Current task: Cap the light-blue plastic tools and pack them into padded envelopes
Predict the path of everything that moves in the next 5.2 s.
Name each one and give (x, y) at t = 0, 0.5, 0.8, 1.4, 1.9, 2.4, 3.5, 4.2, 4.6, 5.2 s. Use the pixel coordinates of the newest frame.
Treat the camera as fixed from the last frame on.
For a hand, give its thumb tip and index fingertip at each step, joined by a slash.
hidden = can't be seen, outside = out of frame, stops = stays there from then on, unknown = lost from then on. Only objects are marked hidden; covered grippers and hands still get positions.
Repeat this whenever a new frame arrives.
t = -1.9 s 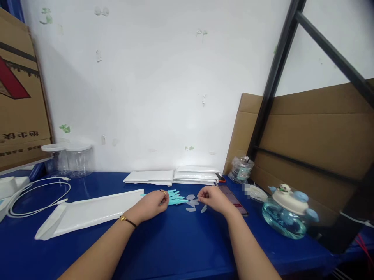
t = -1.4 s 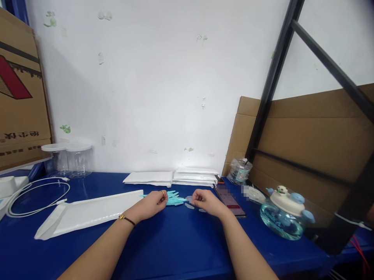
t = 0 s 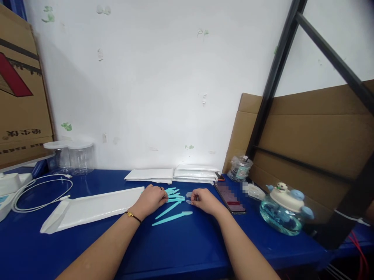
light-blue plastic tool: (169, 208) (169, 208) (169, 208) (178, 208) (175, 214) stops
left hand: (168, 198)/(165, 203) (169, 195)/(167, 200) (170, 195)/(167, 200) (175, 204)/(173, 210) (170, 208)/(171, 209) (168, 204)/(171, 204) (170, 205)/(172, 203) (165, 202)/(166, 203) (165, 202)/(165, 204) (167, 198)/(167, 201)
right hand: (194, 203)/(193, 203) (193, 198)/(193, 199) (192, 199)/(192, 199) (193, 204)/(192, 206) (206, 210)/(203, 208) (196, 191)/(197, 190) (198, 195)/(195, 195) (197, 193)/(192, 194) (193, 199)/(190, 197) (189, 198)/(185, 198)

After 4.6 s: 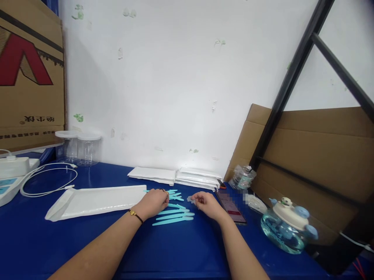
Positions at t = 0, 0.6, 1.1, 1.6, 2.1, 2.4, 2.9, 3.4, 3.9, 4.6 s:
light-blue plastic tool: hidden hidden hidden hidden (180, 192) (181, 191) (181, 199) (173, 206) stops
left hand: (167, 203)/(166, 205) (169, 199)/(169, 202) (169, 201)/(170, 199) (163, 196)/(163, 197) (172, 190)/(171, 193) (173, 190)/(171, 192) (176, 202)/(173, 203) (165, 198)/(166, 197) (166, 193)/(166, 198) (167, 193)/(167, 199)
right hand: (194, 203)/(191, 200) (191, 201)/(187, 201) (199, 199)/(196, 200) (205, 215)/(203, 212) (202, 186)/(202, 187) (199, 188)/(199, 188) (193, 197)/(193, 197) (205, 200)/(202, 198) (202, 196)/(199, 193) (194, 195)/(194, 195)

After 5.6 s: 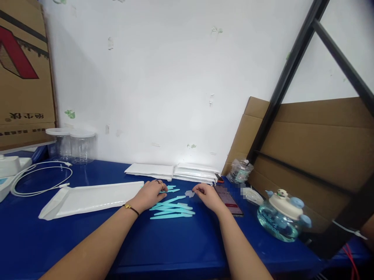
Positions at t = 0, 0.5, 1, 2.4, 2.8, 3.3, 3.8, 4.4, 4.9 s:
left hand: (165, 195)/(167, 194) (163, 190)/(160, 195) (164, 188)/(163, 195) (160, 189)/(158, 191) (165, 185)/(164, 190) (170, 189)/(169, 193) (165, 190)/(165, 188) (159, 191)/(159, 192) (161, 190)/(161, 191)
right hand: (195, 193)/(192, 193) (194, 194)/(193, 197) (192, 192)/(193, 189) (193, 195)/(190, 196) (190, 191)/(187, 189) (185, 194)/(181, 193) (191, 189)/(186, 188) (187, 188)/(185, 190) (185, 192)/(184, 193)

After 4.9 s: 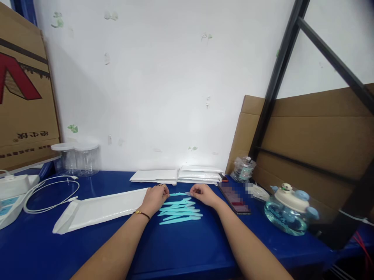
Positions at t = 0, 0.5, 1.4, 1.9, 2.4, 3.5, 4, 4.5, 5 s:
white padded envelope: (101, 209) (101, 209) (101, 209) (101, 209) (101, 209) (101, 209) (122, 207) (148, 207) (187, 207)
bunch of light-blue plastic tools: (179, 212) (179, 212) (179, 212) (183, 213) (186, 216) (239, 266) (256, 259) (256, 231) (209, 170)
left hand: (168, 195)/(168, 196) (169, 194)/(169, 196) (172, 195)/(171, 197) (177, 223)/(179, 211) (184, 221)/(185, 216) outside/(184, 273) (120, 214)/(125, 193) unknown
right hand: (192, 195)/(191, 196) (194, 192)/(194, 194) (191, 196)/(190, 196) (191, 225)/(183, 209) (195, 220)/(188, 213) (236, 243)/(249, 276) (249, 233)/(260, 259) (247, 214)/(229, 234) (199, 163)/(194, 166)

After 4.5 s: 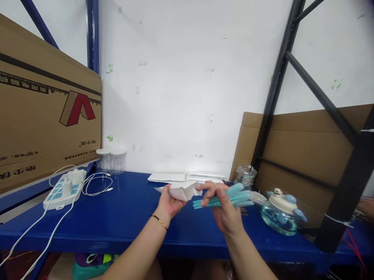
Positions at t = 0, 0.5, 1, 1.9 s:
white padded envelope: (166, 192) (191, 191) (188, 186) (191, 210)
bunch of light-blue plastic tools: (225, 198) (207, 170) (196, 162) hidden
right hand: (219, 187)/(210, 197) (199, 164)/(196, 167) (186, 159)/(187, 163) (194, 168)/(191, 166)

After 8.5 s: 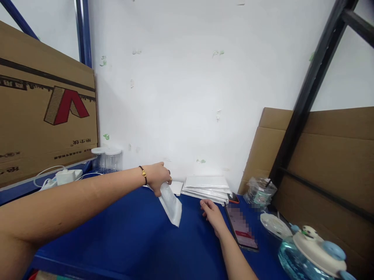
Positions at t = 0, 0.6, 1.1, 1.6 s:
white padded envelope: (169, 202) (163, 193) (135, 181) (128, 200)
bunch of light-blue plastic tools: hidden (182, 211) (169, 209) (174, 219)
left hand: (158, 195)/(169, 186) (150, 184)/(163, 177) (120, 177)/(135, 164) (122, 203)/(132, 182)
right hand: (201, 201)/(200, 203) (182, 227)/(189, 196) (174, 216)/(175, 203) (185, 219)/(187, 204)

